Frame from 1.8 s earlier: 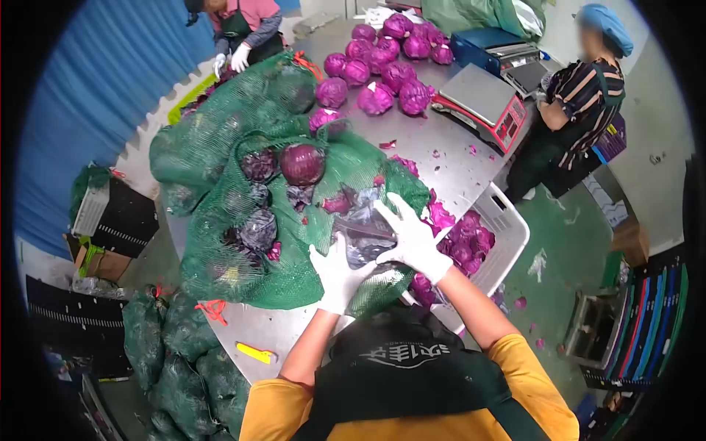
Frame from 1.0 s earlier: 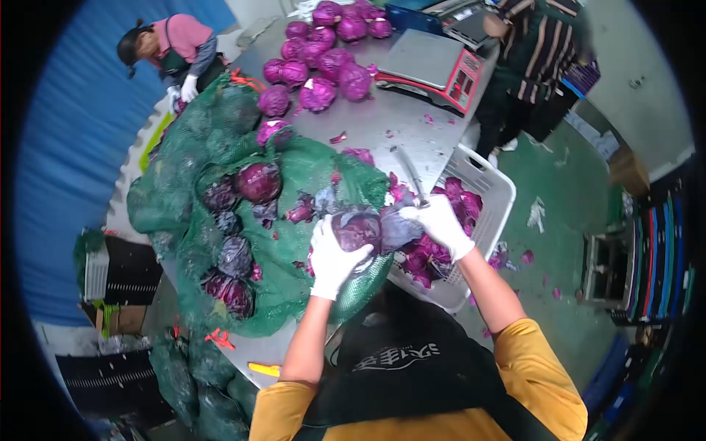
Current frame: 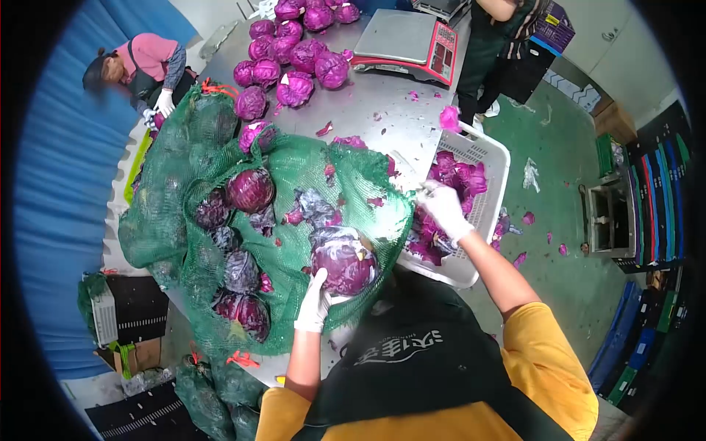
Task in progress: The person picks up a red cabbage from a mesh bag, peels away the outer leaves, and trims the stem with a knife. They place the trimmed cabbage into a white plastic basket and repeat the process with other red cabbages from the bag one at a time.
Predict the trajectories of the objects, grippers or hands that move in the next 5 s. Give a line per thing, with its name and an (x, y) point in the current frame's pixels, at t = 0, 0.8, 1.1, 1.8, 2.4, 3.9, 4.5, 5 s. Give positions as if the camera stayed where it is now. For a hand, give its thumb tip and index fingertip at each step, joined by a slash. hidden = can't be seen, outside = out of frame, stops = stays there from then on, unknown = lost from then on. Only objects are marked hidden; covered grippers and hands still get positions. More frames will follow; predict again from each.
large red cabbage: (343, 262) (400, 204) (396, 206) (394, 205) (401, 197) (367, 226) (355, 252) (361, 245)
curved knife: (410, 174) (405, 185) (401, 191) (422, 201) (419, 205) hidden hidden hidden
broad blue-purple cabbage leaf: hidden hidden hidden (390, 198) (398, 192) (385, 163) stops
left hand: (324, 270)/(325, 259) (419, 225)/(404, 192) (420, 231)/(408, 204) (413, 225)/(369, 187) (420, 213)/(374, 180) (374, 236)/(337, 229) (367, 263)/(317, 248) (382, 259)/(338, 233)
right hand: (415, 202)/(415, 195) (418, 223)/(416, 181) (414, 211)/(412, 189) (433, 223)/(436, 219) (423, 217)/(424, 214) (385, 204)/(393, 198) (420, 207)/(418, 212) (438, 203)/(444, 181)

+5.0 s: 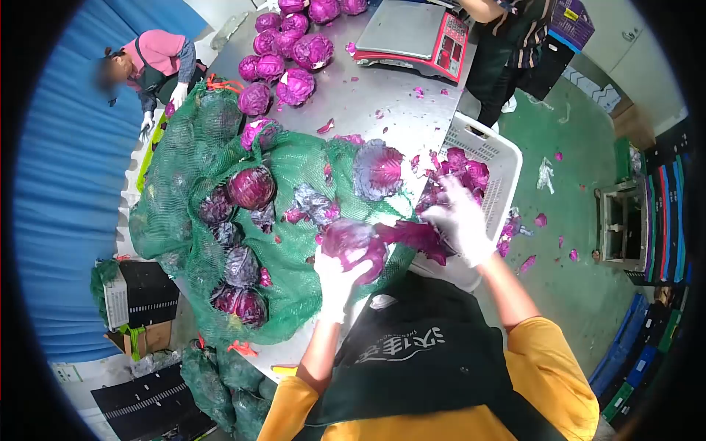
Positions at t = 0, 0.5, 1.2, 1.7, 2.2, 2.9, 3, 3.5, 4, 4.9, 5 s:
large red cabbage: (352, 250) (350, 242) (331, 237) (318, 227) (376, 183) (365, 208) (363, 205) (382, 206) (385, 199) (395, 202) (379, 207)
curved knife: hidden (397, 198) (403, 174) (489, 139) (398, 147) (442, 129) (415, 143) (407, 187) (568, 140) (471, 162) (457, 165)
dark purple cabbage leaf: hidden hidden hidden hidden hidden (419, 183) (414, 175) (403, 168) (512, 157) hidden hidden
purple cabbage leaf: (414, 236) (392, 228) (377, 227) (458, 187) hidden hidden hidden hidden hidden hidden hidden
magenta cabbage leaf: hidden hidden hidden hidden hidden hidden hidden hidden hidden (438, 159) (479, 144)
left hand: (372, 266)/(330, 236) (353, 262)/(317, 223) (333, 237)/(315, 218) (286, 227)/(301, 216) (373, 208)/(351, 165) (368, 243)/(340, 192) (369, 239)/(334, 193) (384, 229)/(355, 178) (399, 211)/(356, 181) (410, 234)/(366, 189) (397, 239)/(343, 197)
right hand: (430, 212)/(440, 188) (401, 200)/(405, 202) (395, 207)/(394, 210) (474, 168)/(476, 173) (397, 179)/(409, 167) (436, 166)/(436, 158) (425, 164)/(425, 154) (442, 181)/(444, 177) (539, 156)/(548, 155) (451, 150)/(456, 154) (482, 149)/(484, 149)

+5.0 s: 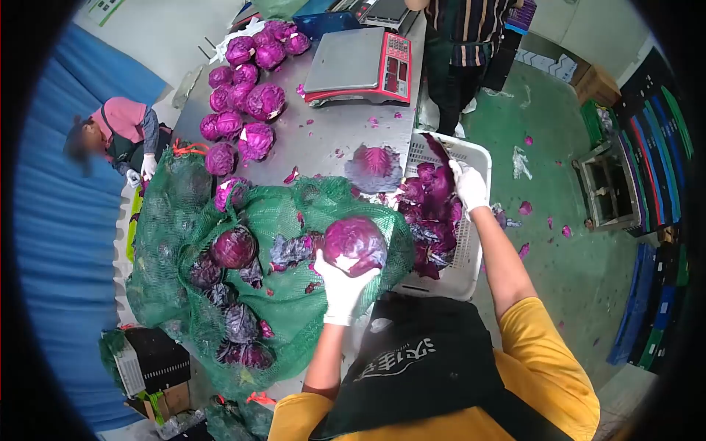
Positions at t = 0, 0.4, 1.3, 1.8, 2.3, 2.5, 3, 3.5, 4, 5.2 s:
large red cabbage: (354, 247) (367, 225) (353, 251) (350, 254) (345, 240) (345, 238) (340, 257) (327, 250) (323, 247) (334, 271)
curved knife: (419, 192) (387, 207) (398, 182) (457, 180) (344, 221) (347, 222) (348, 230) (348, 236) hidden hidden
magenta cabbage leaf: hidden hidden (391, 210) (426, 193) hidden hidden hidden hidden hidden hidden
left hand: (377, 274)/(318, 245) (376, 256)/(332, 211) (357, 286)/(323, 238) (348, 259)/(323, 233) (335, 225)/(316, 213) (338, 219)/(321, 209) (328, 252)/(320, 227) (344, 267)/(299, 244) (322, 252)/(303, 227) (343, 300)/(317, 255)
right hand: (444, 165)/(447, 163) (399, 231)/(396, 221) (407, 195)/(408, 203) (453, 191)/(446, 201) (361, 248)/(358, 223) (368, 244)/(371, 230) (416, 223)/(419, 199) (353, 257)/(357, 240) (376, 217)/(385, 192) (398, 228)/(395, 200)

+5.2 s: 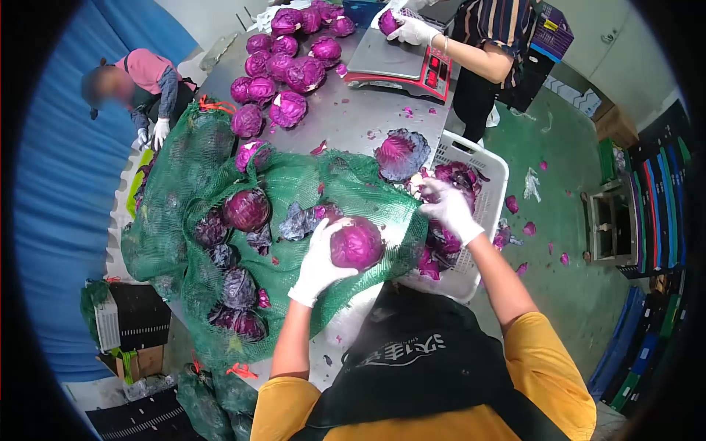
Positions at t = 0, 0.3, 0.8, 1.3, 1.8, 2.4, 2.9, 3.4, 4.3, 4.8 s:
large red cabbage: (355, 244) (339, 225) (336, 211) (333, 213) (348, 210) (329, 197) (352, 200) (337, 121) (304, 109) (304, 109)
dark red cabbage: (247, 209) (247, 209) (247, 209) (247, 209) (247, 209) (247, 209) (247, 209) (247, 209) (313, 221) (366, 234)
curved knife: hidden (361, 231) (357, 212) (353, 196) hidden hidden (413, 154) (377, 165) (325, 183) (399, 217)
left hand: (358, 275)/(341, 225) (337, 240)/(317, 206) (347, 229)/(316, 189) (345, 232)/(305, 193) (359, 234)/(317, 196) (333, 202)/(361, 197) (368, 196)/(375, 206) (314, 128)/(329, 122) (312, 246)/(290, 231) (375, 259)/(339, 215)
right hand: (423, 213)/(424, 185) (370, 239)/(370, 225) (432, 205)/(436, 187) (347, 226)/(356, 203) (402, 210)/(406, 190) (474, 222)/(474, 207) (397, 188)/(404, 186) (469, 220)/(476, 204) (323, 208)/(325, 194) (400, 246)/(398, 223)

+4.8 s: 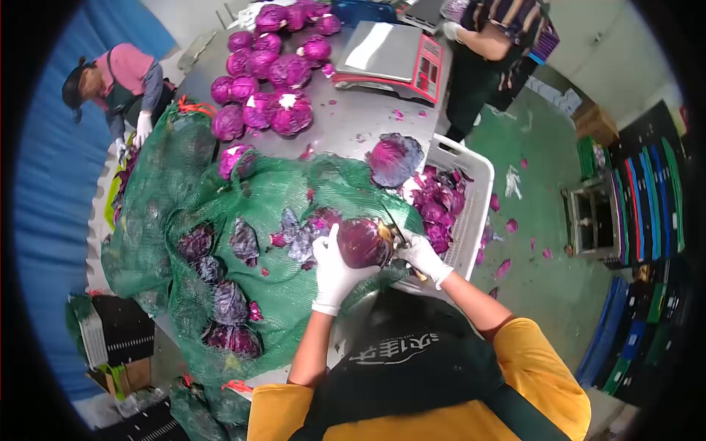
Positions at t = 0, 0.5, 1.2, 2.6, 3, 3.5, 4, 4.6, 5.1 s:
dark red cabbage: (363, 244) (375, 228) (377, 234) (361, 258) (358, 264) (359, 283) (369, 248) (365, 242) (344, 262)
curved knife: (394, 224) (396, 226) (392, 209) (462, 166) (360, 249) (374, 235) (388, 223) (369, 225) hidden
left hand: (374, 268)/(335, 225) (399, 246)/(350, 210) (392, 254)/(355, 215) (365, 283)/(342, 236) (357, 294)/(337, 245) (369, 291)/(336, 253) (344, 248)/(363, 246) (390, 262)/(340, 223) (357, 278)/(313, 252)
right hand: (396, 253)/(393, 229) (415, 249)/(417, 247) (399, 231)/(400, 231) (449, 183)/(445, 191) (381, 282)/(370, 233) (414, 213)/(416, 218) (393, 249)/(389, 220) (382, 241)/(386, 228) (384, 243)/(384, 240)

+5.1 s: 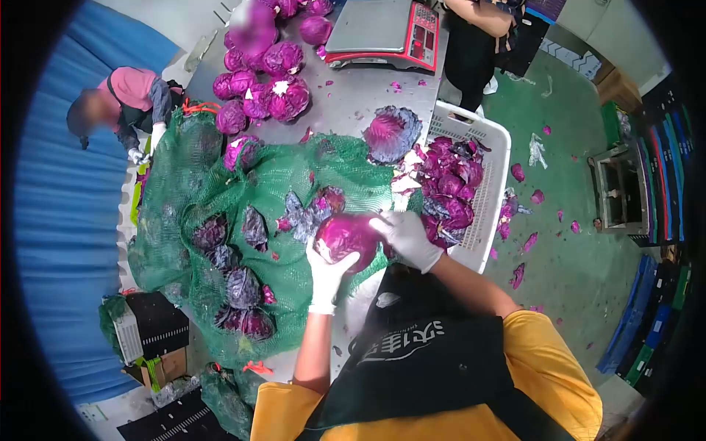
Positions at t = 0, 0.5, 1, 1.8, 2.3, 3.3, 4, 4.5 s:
dark red cabbage: (346, 243) (369, 224) (374, 222) (370, 232) (367, 226) (353, 230) (376, 213) (371, 202)
curved knife: hidden hidden hidden hidden (368, 209) (375, 200) (398, 194) (381, 202)
left hand: (356, 258)/(315, 234) (390, 241)/(337, 209) (390, 247)/(342, 212) (384, 255)/(341, 217) (386, 249)/(345, 215) (347, 244)/(307, 226) (387, 239)/(350, 191) (390, 218)/(338, 180)
right hand: (381, 221)/(381, 218) (411, 212)/(405, 204) (397, 202)/(389, 193) (392, 192)/(404, 178) (378, 223)/(383, 211) (376, 234)/(378, 220) (416, 215)/(410, 198) (404, 224)/(404, 213)

